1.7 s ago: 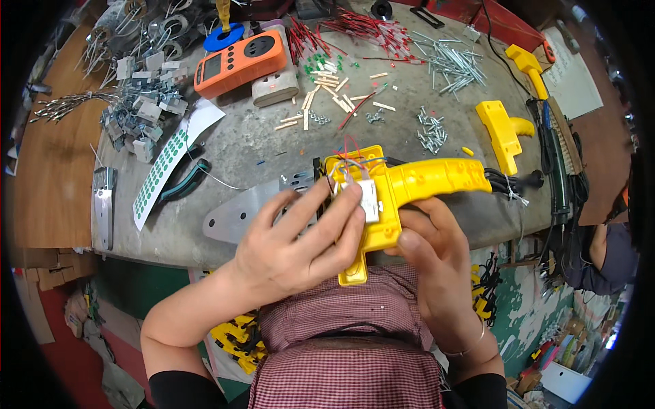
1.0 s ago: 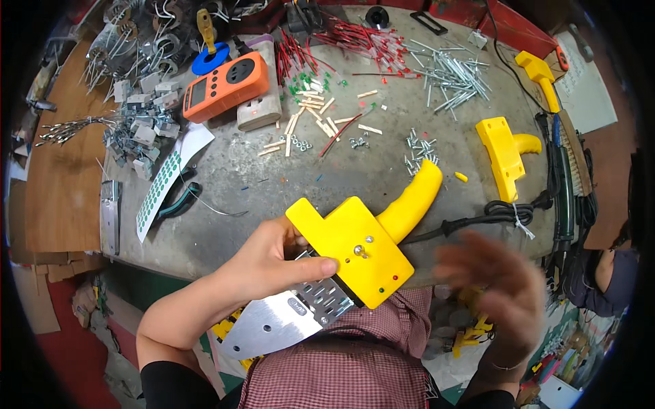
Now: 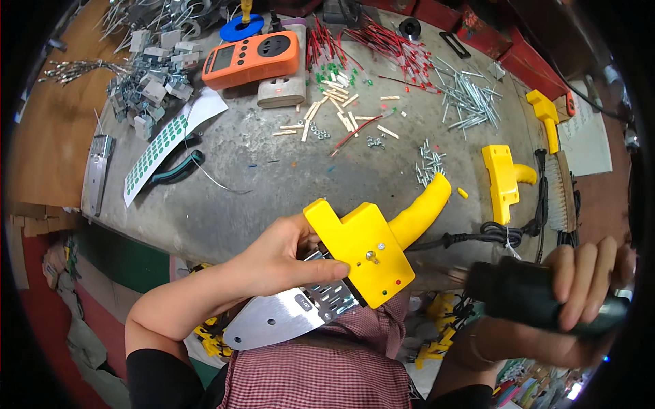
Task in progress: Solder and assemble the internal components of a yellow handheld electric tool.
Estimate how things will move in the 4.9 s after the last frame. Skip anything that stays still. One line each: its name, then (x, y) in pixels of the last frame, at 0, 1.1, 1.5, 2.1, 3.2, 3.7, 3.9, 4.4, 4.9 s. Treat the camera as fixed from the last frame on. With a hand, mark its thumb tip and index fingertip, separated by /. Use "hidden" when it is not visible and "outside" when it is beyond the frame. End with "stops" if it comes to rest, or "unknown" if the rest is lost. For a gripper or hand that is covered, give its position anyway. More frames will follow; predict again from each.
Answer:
yellow electric tool with metal plate: (358, 258) (362, 258) (361, 257) (354, 271) (356, 261) stops
dark green electric screwdriver: (537, 297) (489, 294) (460, 320) (529, 251) (511, 154) (500, 160) (530, 228) (476, 281) (443, 326)
left hand: (350, 273)/(354, 235) (355, 273)/(362, 242) (350, 278)/(360, 251) (343, 290)/(355, 246) (344, 281)/(356, 251) (346, 278)/(359, 248) (349, 276)/(362, 249) (350, 275)/(362, 248) (354, 277)/(361, 250)

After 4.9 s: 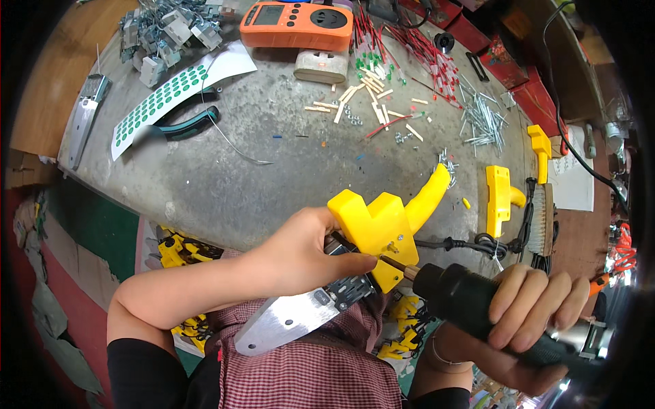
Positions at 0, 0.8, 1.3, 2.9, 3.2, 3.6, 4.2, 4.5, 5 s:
yellow electric tool with metal plate: (377, 247) (405, 274) (368, 234) (364, 236) (372, 237) (371, 238) (373, 237) (373, 235) (369, 238)
dark green electric screwdriver: (489, 312) (560, 251) (537, 224) (544, 262) stops
left hand: (376, 268)/(379, 241) (360, 294)/(405, 240) (304, 291)/(342, 273) (336, 264)/(351, 229) (334, 256)/(399, 216) (334, 256)/(394, 218) (332, 257)/(399, 212) (353, 263)/(404, 191) (351, 261)/(386, 180)
right hand: (561, 372)/(567, 313) (556, 241)/(565, 234) (534, 238)/(545, 228) (442, 242)/(442, 229) (417, 245)/(427, 230) (397, 230)/(408, 219) (404, 231)/(413, 219) (400, 229)/(411, 216) (386, 231)/(390, 209)

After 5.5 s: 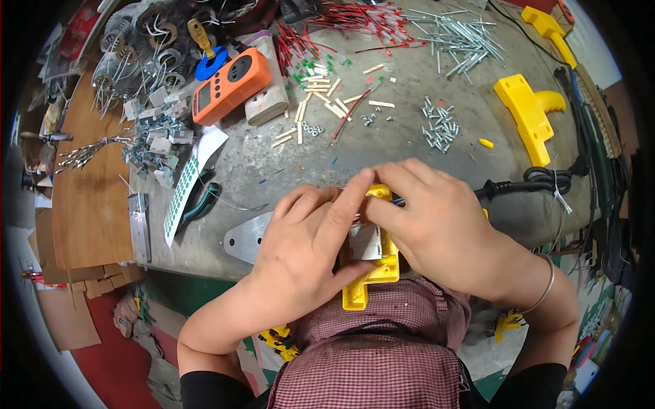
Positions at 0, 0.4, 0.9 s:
left hand: (363, 264)/(372, 165) (358, 256)/(356, 159) (363, 257)/(356, 159)
right hand: (385, 231)/(378, 210) (384, 234)/(371, 213) (379, 252)/(363, 236)

